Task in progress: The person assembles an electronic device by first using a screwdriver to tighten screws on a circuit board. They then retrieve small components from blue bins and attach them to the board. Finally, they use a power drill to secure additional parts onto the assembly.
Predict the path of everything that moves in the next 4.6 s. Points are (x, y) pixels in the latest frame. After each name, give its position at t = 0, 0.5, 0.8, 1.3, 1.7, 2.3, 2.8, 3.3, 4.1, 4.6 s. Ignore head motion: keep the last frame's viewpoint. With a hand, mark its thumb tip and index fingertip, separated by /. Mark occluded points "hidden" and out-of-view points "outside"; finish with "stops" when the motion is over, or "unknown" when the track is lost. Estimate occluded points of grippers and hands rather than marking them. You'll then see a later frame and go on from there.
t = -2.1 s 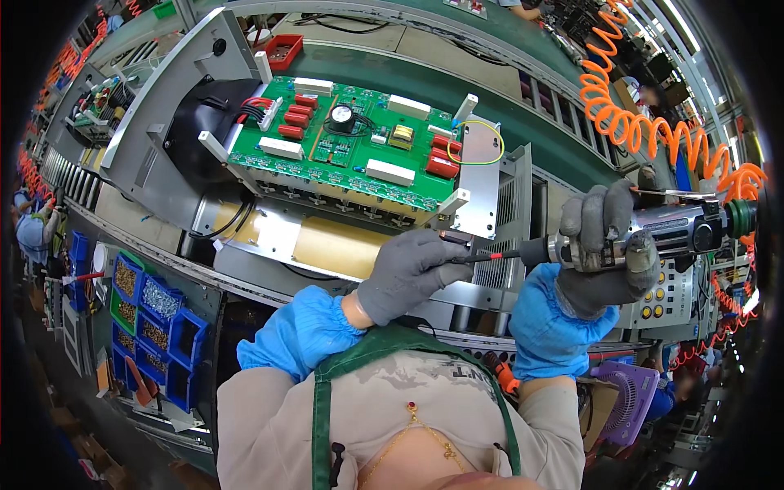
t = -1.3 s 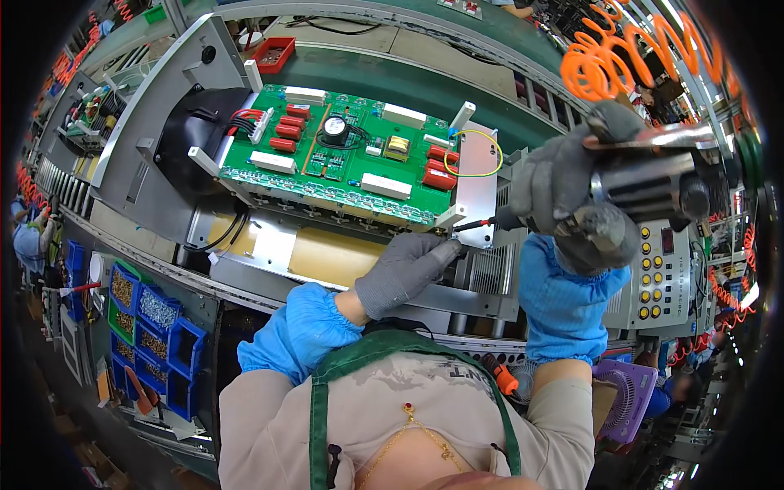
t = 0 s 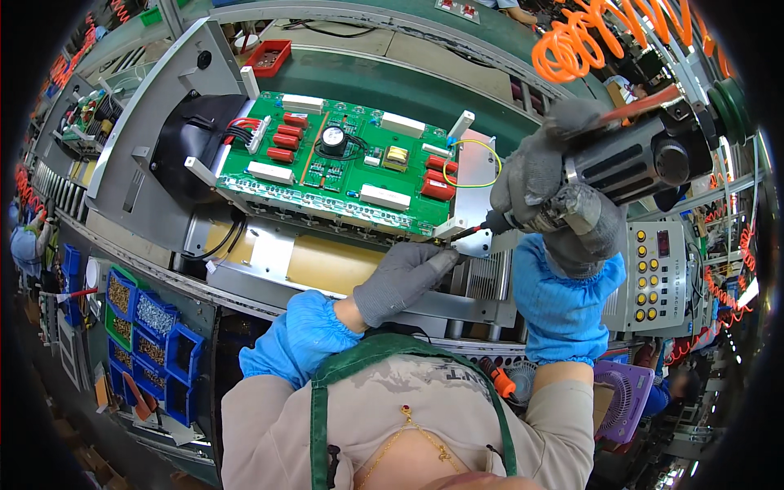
pneumatic screwdriver: (612, 169) (610, 171) (636, 238) (644, 232) (645, 234) (649, 249) (617, 101) (588, 80) (552, 54) (574, 343)
left hand: (451, 258)/(456, 268) (454, 259)/(457, 280) (432, 253)/(474, 261) (445, 298)/(470, 260) (456, 288)/(463, 274) (459, 283)/(468, 261) (447, 259)/(437, 286) (448, 260)/(435, 291) (441, 261)/(441, 282) (293, 257)/(306, 247)
right hand: (565, 204)/(549, 104) (587, 178)/(543, 131) (642, 258)/(604, 178) (642, 262)/(642, 150) (642, 257)/(639, 155) (644, 274)/(647, 166) (605, 85)/(604, 54) (569, 69)/(560, 44) (530, 46)/(512, 30) (566, 355)/(559, 333)

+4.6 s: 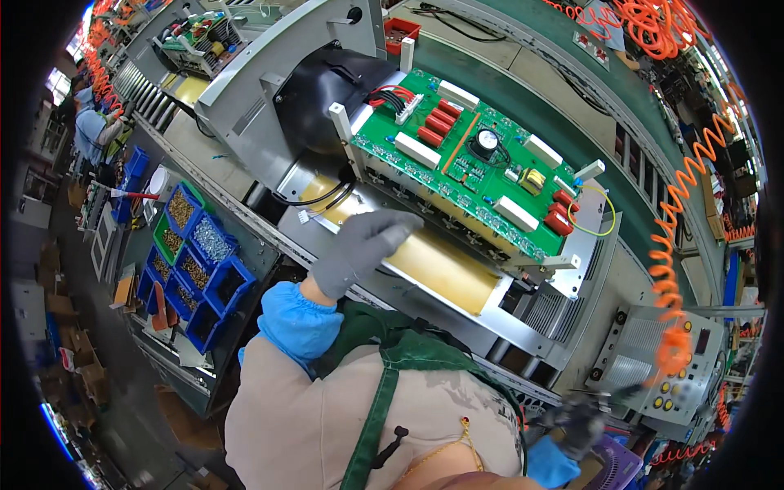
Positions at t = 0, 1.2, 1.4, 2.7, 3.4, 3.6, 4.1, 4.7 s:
pair of black cables: (314, 200) (263, 192) (255, 202) hidden hidden hidden hidden hidden
left hand: (405, 235)/(416, 229) (316, 163)/(314, 162) (310, 171)/(306, 170) (322, 170)/(309, 170) (258, 194)/(295, 181) (275, 258)/(278, 235) (212, 280)/(212, 272) (141, 304)/(152, 289)
right hand: (589, 416)/(591, 393) (481, 382)/(485, 377) (486, 376)/(489, 372) (486, 387)/(489, 386) (486, 328)/(489, 323) (465, 300)/(466, 294) (390, 260)/(391, 255) (358, 250)/(360, 241)

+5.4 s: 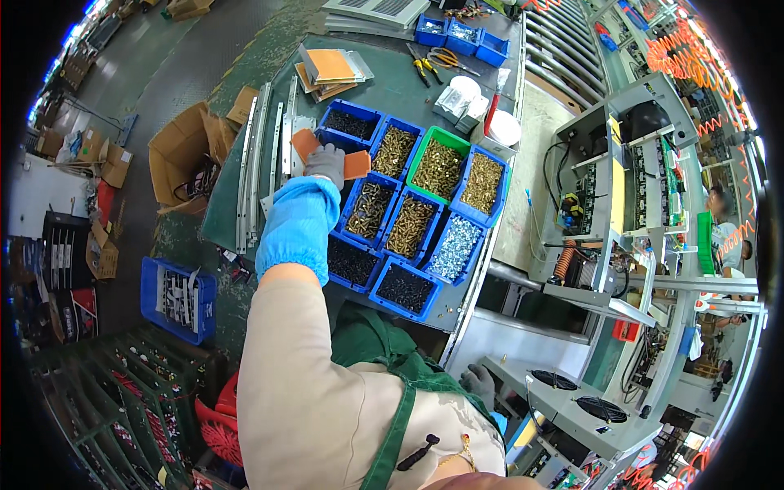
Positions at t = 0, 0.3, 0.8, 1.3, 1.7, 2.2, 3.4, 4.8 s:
orange insulating plate: (344, 165) (437, 202) (501, 320) (515, 313) (508, 327) (516, 335) (536, 374) (549, 363)
scrap of pale masking tape: hidden hidden hidden (494, 321) (495, 332) (506, 341) (499, 356) hidden
left hand: (337, 172)/(339, 155) (432, 234)/(429, 200) (489, 337)/(499, 336) (491, 355)/(495, 316) (490, 330)/(504, 311) (496, 333)/(499, 328) (498, 373)/(508, 360) (526, 344)/(525, 337)
right hand: (465, 374)/(468, 368) (478, 338)/(478, 327) (527, 308)/(525, 288) (521, 320)/(534, 292) (525, 323)/(526, 304) (537, 328)/(538, 309) (573, 381)/(551, 387) (526, 342)/(555, 335)

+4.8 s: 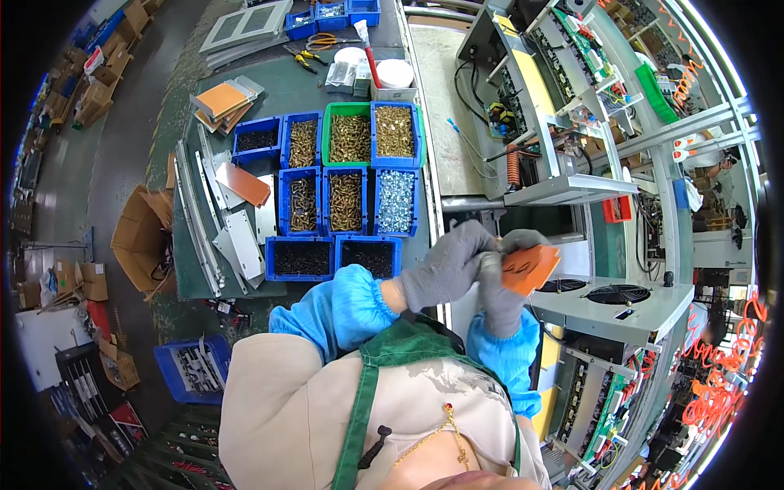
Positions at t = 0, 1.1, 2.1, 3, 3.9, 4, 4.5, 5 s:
orange insulating plate: (524, 268) (512, 265) (473, 326) (329, 314) (222, 277) stops
scrap of pale masking tape: hidden hidden (428, 323) (203, 326) (234, 261) (239, 262) hidden hidden
left hand: (490, 259)/(487, 253) (482, 247)/(475, 238) (440, 329)/(432, 316) (201, 332)/(202, 319) (231, 262)/(236, 262) (238, 259)/(241, 260) (248, 267)/(256, 266) (236, 278)/(242, 280)
right hand: (490, 257)/(516, 237) (485, 268)/(501, 233) (447, 341)/(455, 304) (330, 313)/(327, 280) (215, 264)/(228, 245) stops

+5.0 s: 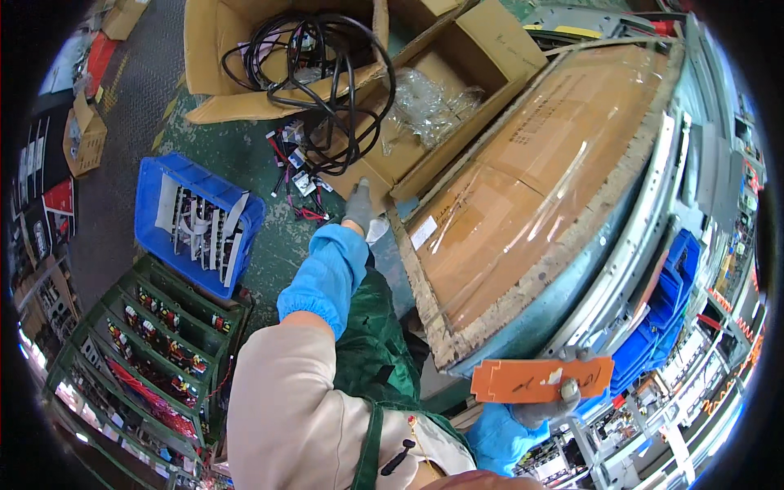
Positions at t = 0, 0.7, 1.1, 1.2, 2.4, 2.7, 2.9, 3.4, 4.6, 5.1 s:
orange insulating plate: (541, 380) (547, 397) (563, 430) (554, 433) (565, 435) (527, 458) outside outside stops
left hand: (375, 186)/(373, 185) (509, 445)/(535, 380) (544, 459)/(539, 418) (542, 460)/(528, 423) (582, 433)/(578, 424) (549, 452)/(547, 438) (539, 448)/(538, 435) (520, 446)/(518, 437) (513, 425)/(512, 415) (508, 426)/(507, 416)
right hand: (571, 384)/(583, 356) (549, 415)/(581, 360) (576, 438)/(612, 411) (590, 437)/(604, 412) (533, 453)/(538, 445) (505, 474)/(510, 464) outside outside stops

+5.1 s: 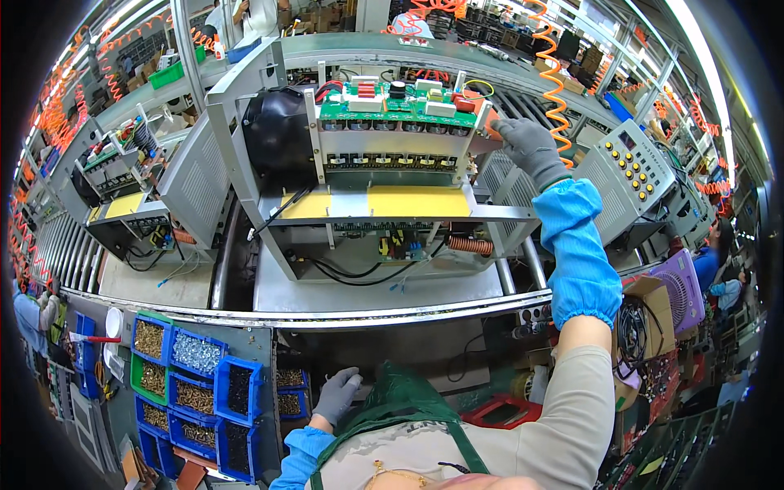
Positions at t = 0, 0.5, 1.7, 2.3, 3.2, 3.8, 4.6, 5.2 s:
circuit board with black capacitors: hidden hidden hidden (670, 468) (665, 462) (649, 473) (593, 439) (608, 436)
left hand: (357, 379)/(355, 371) (363, 382)/(361, 373) (455, 413)/(456, 407) (517, 470)/(513, 461) (515, 465)/(508, 455) (593, 449)/(586, 448) (574, 395)/(577, 405) (582, 402)/(587, 406)
right hand: (506, 134)/(495, 123) (508, 149)/(495, 127) outside (634, 480)/(633, 474) (661, 457)/(661, 452) (628, 479)/(622, 475) outside (612, 463)/(608, 459)

